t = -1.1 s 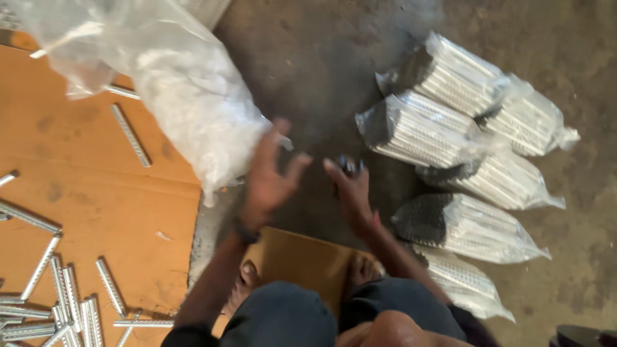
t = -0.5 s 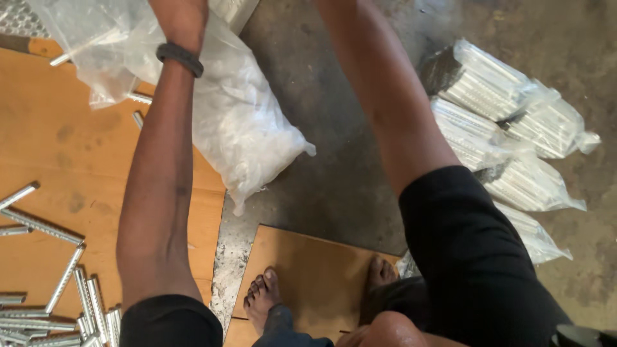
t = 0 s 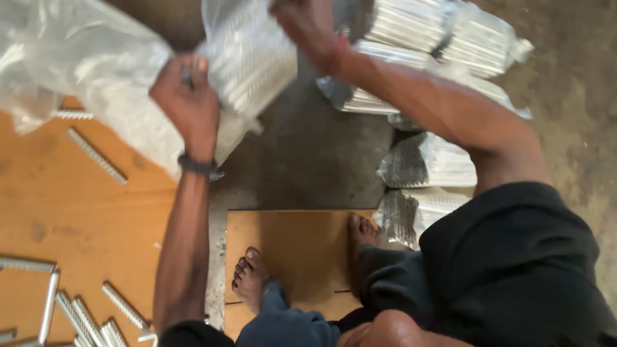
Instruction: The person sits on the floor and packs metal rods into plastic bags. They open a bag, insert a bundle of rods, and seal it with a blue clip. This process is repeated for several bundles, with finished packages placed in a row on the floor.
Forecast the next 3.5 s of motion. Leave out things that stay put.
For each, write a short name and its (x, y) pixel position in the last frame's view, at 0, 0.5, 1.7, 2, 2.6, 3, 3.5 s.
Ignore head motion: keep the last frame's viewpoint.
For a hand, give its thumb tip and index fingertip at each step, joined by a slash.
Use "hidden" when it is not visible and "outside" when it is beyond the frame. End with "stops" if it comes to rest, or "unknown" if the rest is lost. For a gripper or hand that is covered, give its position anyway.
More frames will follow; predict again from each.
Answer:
clear plastic bag of metal rods: (251, 56) (317, 176) (309, 161) (311, 160) (301, 154) (312, 157) (310, 165)
blue and metal stapler: hidden (402, 156) (359, 187) stops
left hand: (202, 63)/(199, 65) (283, 187)/(273, 190) (266, 152)/(258, 156) (281, 169)/(259, 155) (264, 161)/(268, 125) (285, 190)/(272, 138) (275, 159)/(271, 154)
right hand: (287, 27)/(298, 32) (383, 160)/(387, 172) (352, 147)/(363, 153) (357, 160)/(359, 132) (336, 142)/(329, 137) (353, 167)/(364, 126) (358, 151)/(356, 145)

